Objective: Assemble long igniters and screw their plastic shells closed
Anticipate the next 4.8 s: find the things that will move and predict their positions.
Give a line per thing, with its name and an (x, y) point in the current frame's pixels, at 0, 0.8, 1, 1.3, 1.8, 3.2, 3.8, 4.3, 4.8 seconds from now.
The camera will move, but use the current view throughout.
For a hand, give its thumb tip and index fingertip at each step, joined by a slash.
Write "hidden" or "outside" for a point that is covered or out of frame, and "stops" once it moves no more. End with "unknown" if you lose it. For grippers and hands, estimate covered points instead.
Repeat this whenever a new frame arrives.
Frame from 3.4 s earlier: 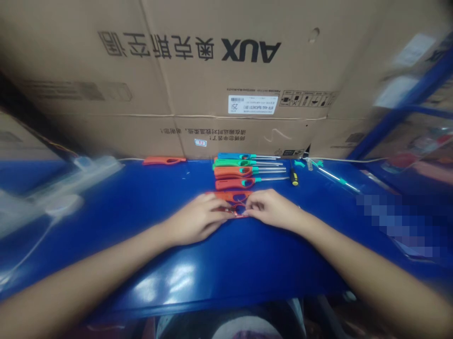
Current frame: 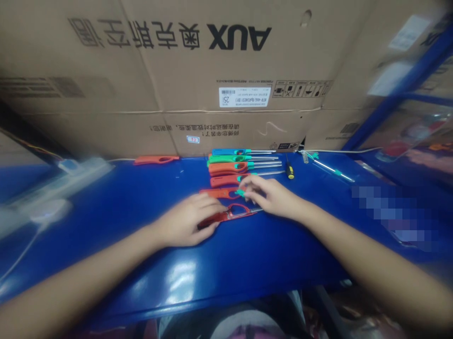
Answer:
green plastic trigger: (241, 193) (234, 208) (233, 208) (230, 210) (228, 211) (226, 211) (231, 211) (231, 211) (236, 211)
left hand: (216, 224)/(228, 214) (221, 219)/(228, 211) (220, 218)/(227, 211) (220, 219)/(226, 211) (221, 219)/(227, 211) (221, 219)/(231, 206) (224, 219)/(233, 212) (221, 219)/(234, 206) (221, 220)/(228, 213)
right hand: (246, 195)/(241, 191) (244, 206)/(246, 209) (243, 209)/(245, 211) (243, 213)/(244, 216) (243, 213)/(245, 218) (246, 214)/(247, 219) (243, 213)/(244, 215) (248, 203)/(246, 205) (299, 163)/(293, 150)

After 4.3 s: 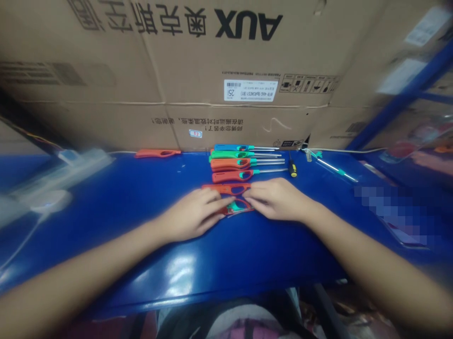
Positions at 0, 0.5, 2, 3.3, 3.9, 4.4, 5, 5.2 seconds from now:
small metal ignition part: (308, 155) hidden (256, 188) (232, 217) (231, 212) (229, 207) stops
left hand: (222, 215)/(236, 202) (222, 216)/(230, 209) (220, 224)/(229, 201) (224, 224)/(229, 222) (224, 220)/(225, 216) (223, 215)/(224, 212) stops
right hand: (251, 199)/(248, 202) (302, 161)/(297, 147) (258, 195)/(258, 196) (237, 220)/(231, 219) (245, 215)/(242, 216) (240, 206)/(242, 207) (236, 210)/(237, 211) (236, 210)/(237, 211)

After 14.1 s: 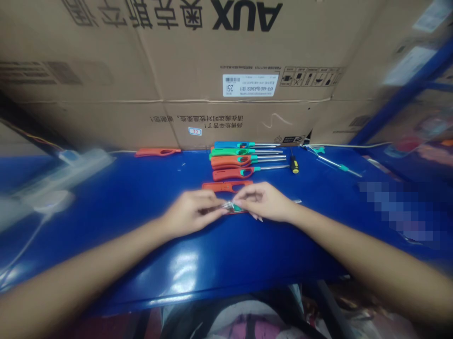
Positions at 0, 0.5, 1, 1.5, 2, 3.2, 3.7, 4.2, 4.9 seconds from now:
orange igniter body with metal tube: (241, 211) (241, 211) (241, 211) (241, 209) (240, 209) (236, 209) (231, 210) (230, 211) (236, 209)
left hand: (225, 212)/(232, 204) (225, 213)/(231, 205) (225, 213)/(230, 206) (217, 213)/(220, 210) (215, 212)/(220, 211) (217, 214)/(222, 212) (217, 214)/(222, 215) (217, 214)/(221, 214) (214, 213)/(220, 209)
right hand: (232, 206)/(235, 206) (232, 205)/(237, 208) (233, 205)/(237, 207) (239, 203)/(238, 205) (240, 204)/(238, 207) (240, 216)/(223, 211) (239, 221)/(224, 210) (238, 220)/(226, 208) (244, 208)/(235, 202)

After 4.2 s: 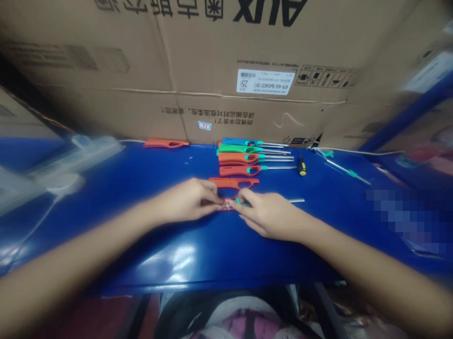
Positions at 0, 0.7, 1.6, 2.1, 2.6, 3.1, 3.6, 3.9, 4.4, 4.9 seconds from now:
orange igniter body with metal tube: (236, 206) (242, 206) stops
orange plastic shell half: (234, 183) (234, 183) (234, 183) (234, 183) (233, 185) (233, 195) (232, 201) stops
left hand: (222, 209)/(226, 209) (219, 208)/(226, 204) (221, 209)/(230, 206) (214, 193)/(227, 187) (218, 192)/(225, 182) (220, 206)/(222, 193) (219, 209)/(220, 200) (219, 210)/(221, 200) (221, 210)/(222, 201) (217, 208)/(220, 202)
right hand: (243, 216)/(231, 203) (249, 205)/(241, 198) (256, 204)/(252, 206) (261, 187)/(246, 187) (252, 185)/(253, 186) (244, 200)/(240, 188) (242, 209)/(239, 197) (243, 209)/(239, 198) stops

